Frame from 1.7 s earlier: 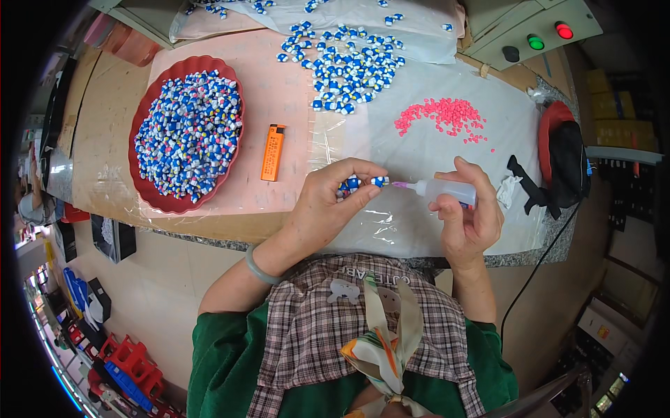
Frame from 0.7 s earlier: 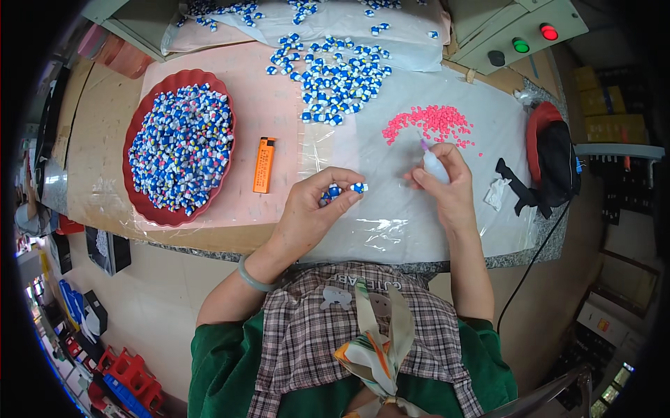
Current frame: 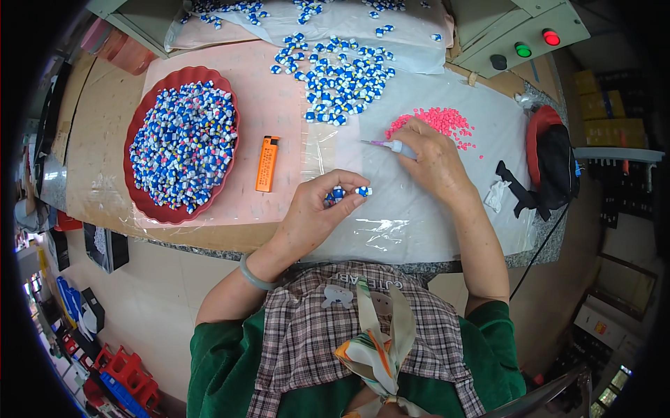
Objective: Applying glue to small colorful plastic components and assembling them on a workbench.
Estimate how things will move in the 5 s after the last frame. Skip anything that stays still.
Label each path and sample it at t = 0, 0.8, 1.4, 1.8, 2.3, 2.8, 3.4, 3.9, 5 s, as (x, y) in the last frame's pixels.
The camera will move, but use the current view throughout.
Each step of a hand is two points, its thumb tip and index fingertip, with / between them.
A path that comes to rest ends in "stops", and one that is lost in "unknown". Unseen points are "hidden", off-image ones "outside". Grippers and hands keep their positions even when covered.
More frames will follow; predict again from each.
small translucent glue bottle: (402, 148) (421, 180) (406, 187) (403, 187) (425, 183) (428, 181) (443, 180) (441, 196) (446, 196)
handful of blue and white plastic pieces: (343, 193) (344, 193) (366, 197) (366, 195) (312, 174) (332, 177) (355, 182) (353, 194) (351, 193)
left hand: (362, 200)/(364, 186) (362, 199)/(364, 183) (365, 203)/(371, 187) (365, 201)/(372, 187) (322, 151)/(329, 153) (306, 115)/(304, 107) (353, 178)/(365, 173) (367, 201)/(373, 183) (366, 202)/(375, 184)
right hand: (405, 154)/(399, 137) (394, 188)/(401, 183) (377, 196)/(388, 187) (374, 194)/(389, 185) (402, 187)/(407, 185) (408, 181)/(412, 183) (434, 183)/(440, 161) (443, 196)/(453, 161) (444, 196)/(454, 169)

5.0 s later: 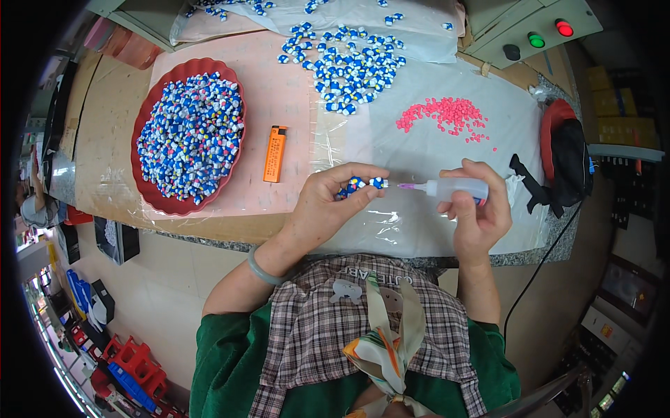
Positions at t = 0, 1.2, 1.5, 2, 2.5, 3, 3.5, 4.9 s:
small translucent glue bottle: (456, 189) (422, 135) (441, 151) (419, 182) (415, 176) (426, 173) (425, 175) (457, 165)
handful of blue and white plastic pieces: (359, 185) (354, 187) (357, 184) (367, 189) (369, 188) (339, 182) hidden (368, 178)
left hand: (375, 194)/(384, 176) (367, 191)/(378, 180) (369, 189)/(379, 178) (376, 196)/(383, 179) (373, 195)/(382, 177) (334, 150)/(345, 169) (331, 113)/(331, 105) (375, 180)/(386, 168)
right hand: (455, 189)/(465, 160) (417, 137)/(416, 125) (416, 157)/(421, 154) (390, 191)/(400, 172) (385, 184)/(398, 167) (406, 174)/(406, 173) (404, 176)/(405, 178) (449, 165)/(461, 145)

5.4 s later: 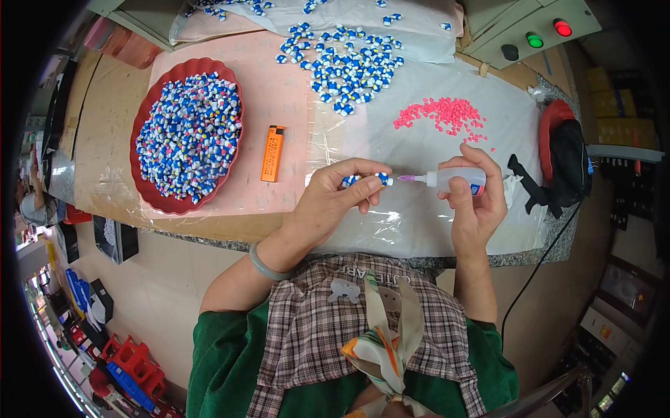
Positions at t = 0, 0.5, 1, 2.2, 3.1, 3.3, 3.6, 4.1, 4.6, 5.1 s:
small translucent glue bottle: (456, 180) (452, 193) (443, 195) (510, 122) (492, 155) (468, 173) (435, 178) (429, 171) (434, 173) (440, 171)
handful of blue and white plastic pieces: (362, 181) (362, 185) (361, 186) (357, 185) (356, 184) (356, 185) stops
left hand: (378, 181)/(387, 172) (380, 190)/(386, 176) (381, 191)/(385, 177) (375, 190)/(379, 178) (375, 190)/(380, 178) (375, 191)/(380, 179) (371, 192)/(375, 178) (370, 190)/(373, 178) (371, 193)/(375, 181) (372, 193)/(379, 179)
right hand: (452, 177)/(464, 146) (445, 192)/(465, 159) (435, 194)/(456, 159) (494, 109)/(494, 101) (472, 150)/(471, 147) (453, 168)/(454, 161) (427, 176)/(427, 164) (422, 172)/(430, 161) (424, 172)/(433, 163) (426, 173)/(431, 167)

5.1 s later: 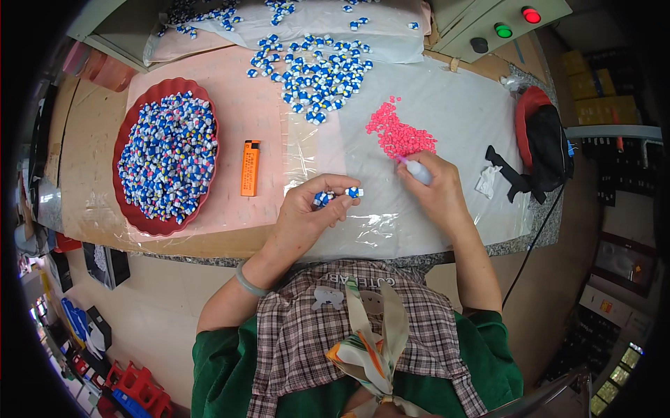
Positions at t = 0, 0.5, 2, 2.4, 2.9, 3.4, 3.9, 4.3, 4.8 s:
small translucent glue bottle: (417, 170) (401, 185) (419, 180) (418, 187) (437, 180) (437, 192) (428, 203) (423, 205) (456, 175)
blue and white plastic piece: (319, 118) (319, 118) (319, 118) (328, 138) (340, 167) (362, 195) stops
left hand: (349, 198)/(355, 184) (358, 204)/(361, 185) (284, 137)/(289, 119) (324, 133)/(324, 123) (336, 169)/(346, 158) (358, 205)/(361, 187) stops
right hand: (402, 173)/(407, 167) (374, 195)/(378, 198) (396, 179)/(398, 179) (393, 187)/(396, 185) (433, 180)/(434, 165) (436, 190)/(444, 157) (424, 207)/(438, 169) (413, 207)/(431, 170) (445, 181)/(453, 161)

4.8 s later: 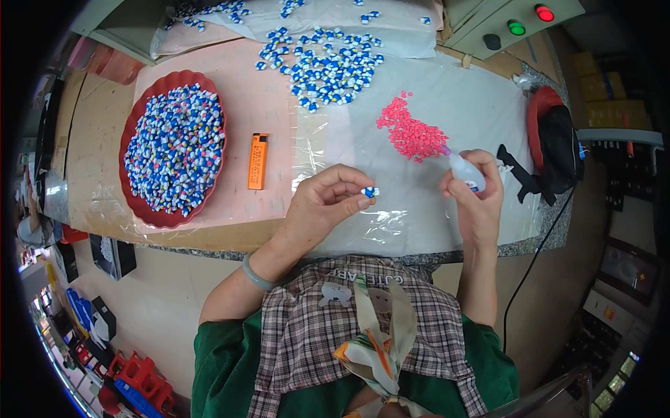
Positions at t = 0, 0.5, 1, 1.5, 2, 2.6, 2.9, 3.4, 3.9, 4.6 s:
small translucent glue bottle: (466, 172) (438, 171) (428, 164) (437, 169) (412, 191) (410, 191) (417, 185) (423, 188) (423, 177) (444, 179)
blue and white plastic piece: (371, 192) (366, 195) (368, 194) (365, 193) (371, 197) (370, 195) (292, 138) (312, 161) (335, 187) (335, 191)
blue and white plastic piece: (313, 108) (313, 108) (313, 108) (313, 108) (313, 108) (313, 108) (313, 108) (318, 112) (359, 167) (366, 181)
left hand: (365, 202)/(368, 185) (362, 203)/(365, 187) (363, 203)/(367, 187) (360, 200)/(364, 186) (367, 205)/(371, 188) (368, 203)/(372, 187) (319, 141)/(319, 126) (314, 120)/(313, 114) (347, 166)/(363, 156) (366, 191)/(368, 172)
right hand: (454, 179)/(464, 158) (426, 167)/(435, 160) (421, 160)/(427, 151) (419, 169)/(423, 167) (383, 199)/(394, 187) (382, 196)/(392, 177) (390, 188)/(398, 176) (396, 189)/(403, 178) (415, 178)/(415, 158) (442, 178)/(451, 146)

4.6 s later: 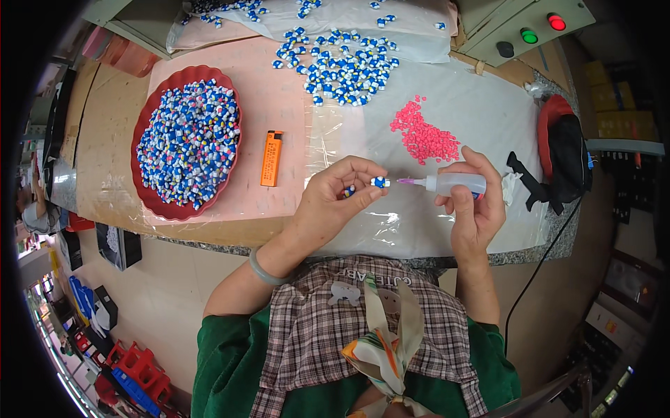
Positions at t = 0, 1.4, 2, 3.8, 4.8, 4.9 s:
small translucent glue bottle: (456, 184) (468, 175) (435, 172) (437, 181) (425, 199) (423, 198)
blue and white plastic piece: (350, 190) (345, 194) (345, 196) (322, 188) (354, 202) (356, 203)
blue and white plastic piece: (380, 182) (376, 187) (376, 190) (352, 177) (387, 197) (388, 199)
left hand: (380, 192)/(383, 174) (376, 197)/(378, 181) (375, 201)/(376, 184) (352, 187)/(352, 169) (383, 206)/(390, 191) (384, 206)/(392, 192)
right hand: (455, 183)/(465, 151) (456, 179)/(465, 165) (431, 170)/(433, 157) (437, 185)/(441, 174) (400, 207)/(411, 186) (398, 206)/(408, 186)

